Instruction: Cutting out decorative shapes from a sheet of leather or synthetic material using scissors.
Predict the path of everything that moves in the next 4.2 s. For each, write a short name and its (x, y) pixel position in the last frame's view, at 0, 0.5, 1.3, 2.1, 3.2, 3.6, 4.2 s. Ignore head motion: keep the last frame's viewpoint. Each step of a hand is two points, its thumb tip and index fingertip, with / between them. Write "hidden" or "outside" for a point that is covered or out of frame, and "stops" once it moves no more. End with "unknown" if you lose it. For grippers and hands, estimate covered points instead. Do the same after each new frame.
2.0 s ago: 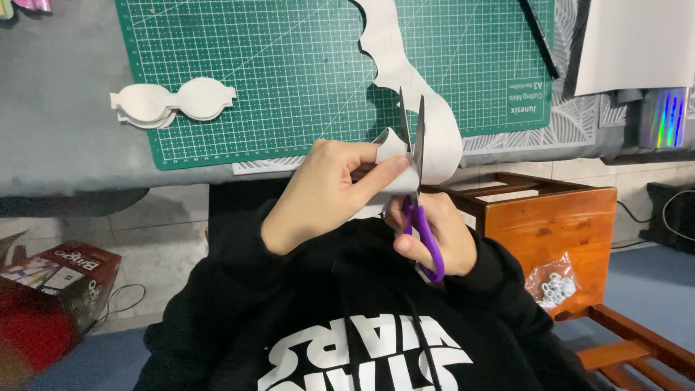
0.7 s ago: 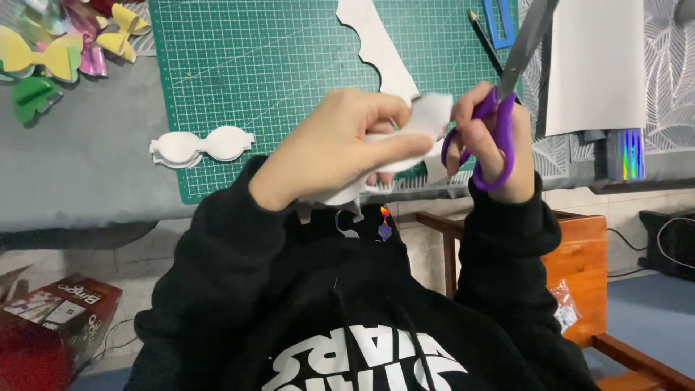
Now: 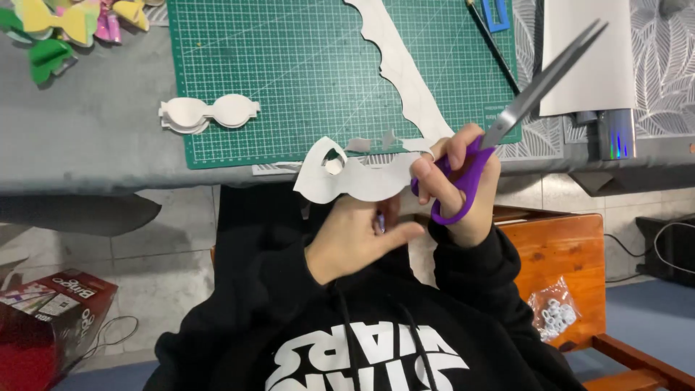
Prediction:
purple-handled scissors: (483, 147) (472, 154) (388, 211) (390, 211) (397, 214) stops
white bow-shaped leather piece: (358, 177) (347, 164) (346, 161) (344, 163) (385, 139) (384, 140) (390, 139)
left hand: (422, 235)/(402, 219) (374, 178)/(380, 188) (378, 171)/(395, 178) (380, 173)/(397, 180) (387, 158)/(381, 154) (385, 159)/(378, 159) (390, 168)/(384, 172)
right hand: (419, 162)/(454, 158) (425, 168)/(438, 158) (369, 250)/(376, 231) (369, 246)/(380, 232) (380, 252)/(386, 239) (388, 259)/(395, 244) (388, 256)/(394, 234)

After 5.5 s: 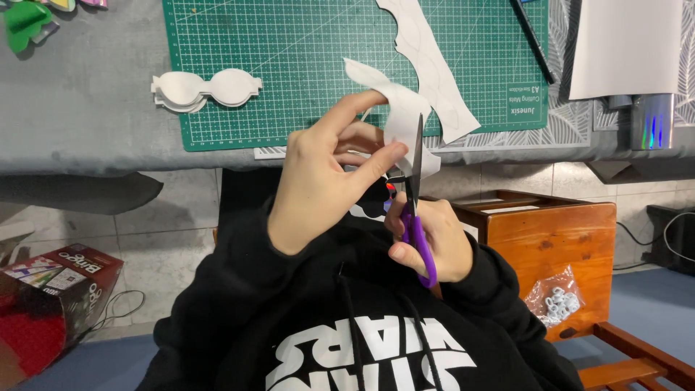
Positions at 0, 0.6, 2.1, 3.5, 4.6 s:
white bow-shaped leather piece: (405, 122) (389, 112) (388, 111) (388, 117) (395, 125)
left hand: (400, 151)/(390, 103) (406, 165)/(385, 88) (407, 165)/(387, 72) (403, 173)/(396, 92) (401, 178)/(399, 101)
right hand: (388, 252)/(403, 231) (394, 259)/(389, 232) (402, 263)/(399, 234) (410, 267)/(412, 241) (414, 274)/(422, 246)

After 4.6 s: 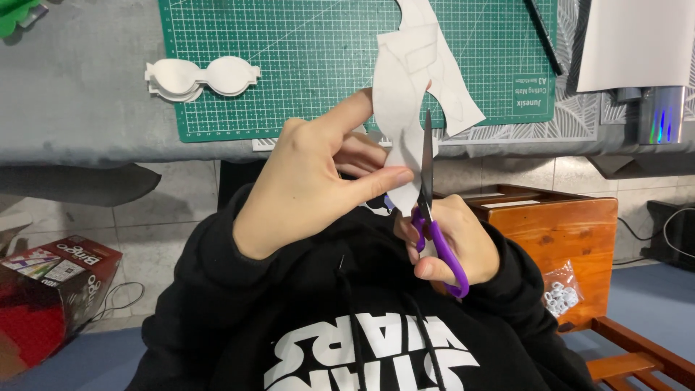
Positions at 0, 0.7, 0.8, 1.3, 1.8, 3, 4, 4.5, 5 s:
purple-handled scissors: (426, 212) (430, 217) (429, 216) (428, 214) (431, 215) (428, 214) (424, 211) (420, 209) (413, 205)
white bow-shaped leather piece: (400, 119) (404, 126) (403, 126) (403, 133) (405, 138) (414, 153) (409, 154) (405, 151) (399, 152)
left hand: (406, 175)/(405, 95) (405, 188)/(404, 105) (403, 178)/(404, 106) (401, 183)/(397, 126) (400, 189)/(403, 138) (401, 191)/(403, 135) (394, 192)/(410, 113) (389, 166)/(409, 91) (392, 165)/(407, 86)
right hand: (418, 273)/(425, 244) (416, 280)/(430, 249) (418, 279)/(427, 246) (425, 277)/(429, 245) (427, 281)/(444, 246) (433, 282)/(430, 235) (419, 271)/(443, 241) (402, 259)/(419, 232) (395, 257)/(396, 230)

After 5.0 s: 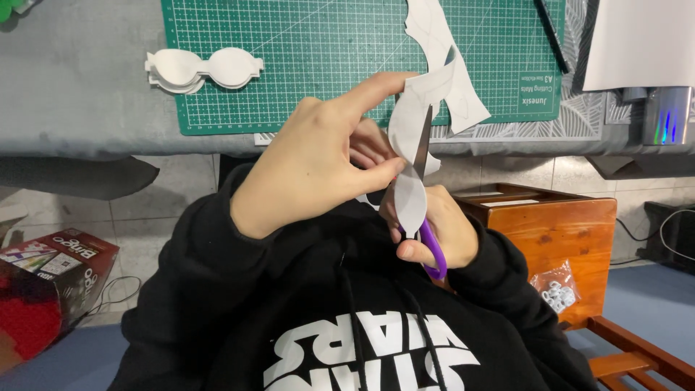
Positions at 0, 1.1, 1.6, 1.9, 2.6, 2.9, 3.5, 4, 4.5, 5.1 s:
left hand: (400, 161)/(419, 79) (403, 163)/(380, 98) (399, 149)/(400, 146) (404, 156)/(407, 151) (402, 156)/(399, 156) (405, 158)/(400, 158) (408, 161)/(409, 157) (402, 158)/(403, 152) (402, 161)/(400, 163) (401, 157)/(403, 156)
right hand: (400, 254)/(401, 226) (389, 246)/(408, 230) (389, 248)/(398, 226) (388, 247)/(383, 222) (394, 255)/(393, 223) (396, 252)/(400, 225) (392, 252)/(385, 223) (393, 249)/(393, 229) (409, 250)/(395, 227) (390, 252)/(399, 230)

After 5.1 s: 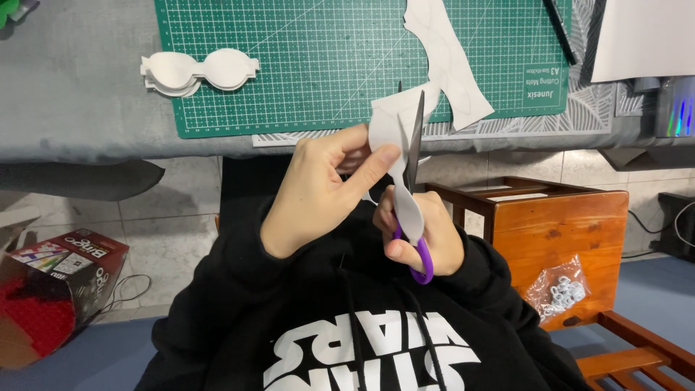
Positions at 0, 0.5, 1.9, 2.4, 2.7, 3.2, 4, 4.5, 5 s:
white bow-shaped leather piece: (393, 150) (395, 157) (394, 169) (392, 173) (390, 178) (389, 180) (386, 186) stops
left hand: (395, 157)/(399, 155) (395, 159)/(394, 163) (394, 159)/(384, 173) (392, 160)/(378, 174) (394, 163)/(385, 170) (392, 164)/(388, 174) (389, 164)/(387, 167) (388, 168)/(383, 171) (389, 166)/(393, 163)
right hand: (386, 253)/(397, 230) (402, 253)/(396, 229) (394, 252)/(391, 232) (392, 254)/(407, 233) (403, 255)/(395, 231) (400, 256)/(415, 233) (399, 255)/(410, 230) (398, 259)/(420, 234) (407, 255)/(412, 223)

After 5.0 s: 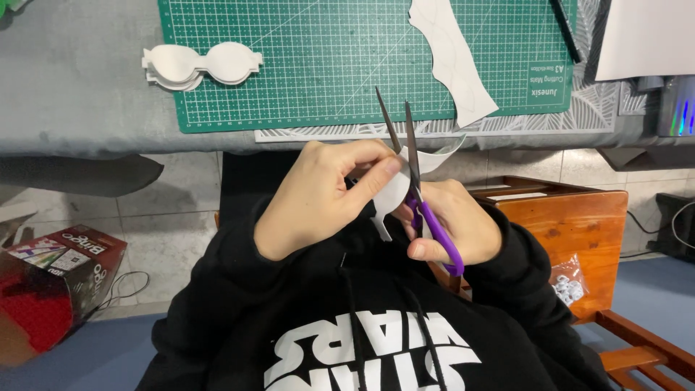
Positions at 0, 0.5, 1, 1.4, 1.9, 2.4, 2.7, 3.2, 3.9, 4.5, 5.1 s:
purple-handled scissors: (417, 194) (419, 195) (419, 196) (410, 194) (410, 194) (411, 192) (413, 194) (421, 182) (426, 183) (485, 137) (499, 146)
white bow-shaped leather piece: (391, 189) (392, 189) (396, 188) (403, 192) (402, 192) (402, 186) (377, 155) (375, 162) (378, 161) (391, 171) (224, 58)
thin white leather offcut: hidden hidden hidden hidden hidden hidden hidden hidden hidden (419, 147) (393, 165)
left hand: (394, 165)/(398, 162) (395, 167)/(395, 166) (397, 166)/(396, 167) (399, 164)/(399, 172) (401, 164)/(402, 172) (406, 176)/(397, 192) (378, 144)/(373, 161) (375, 149)/(356, 162) (380, 152)/(358, 158) (391, 165)/(379, 171) (229, 57)/(238, 49)
right hand: (411, 255)/(416, 222) (408, 255)/(428, 228) (404, 249)/(423, 228) (392, 246)/(395, 227) (388, 240)/(397, 228) (392, 236)/(388, 226) (415, 254)/(402, 229) (435, 247)/(431, 215) (416, 242)/(444, 213) (417, 167)/(455, 162) (429, 162)/(469, 162)

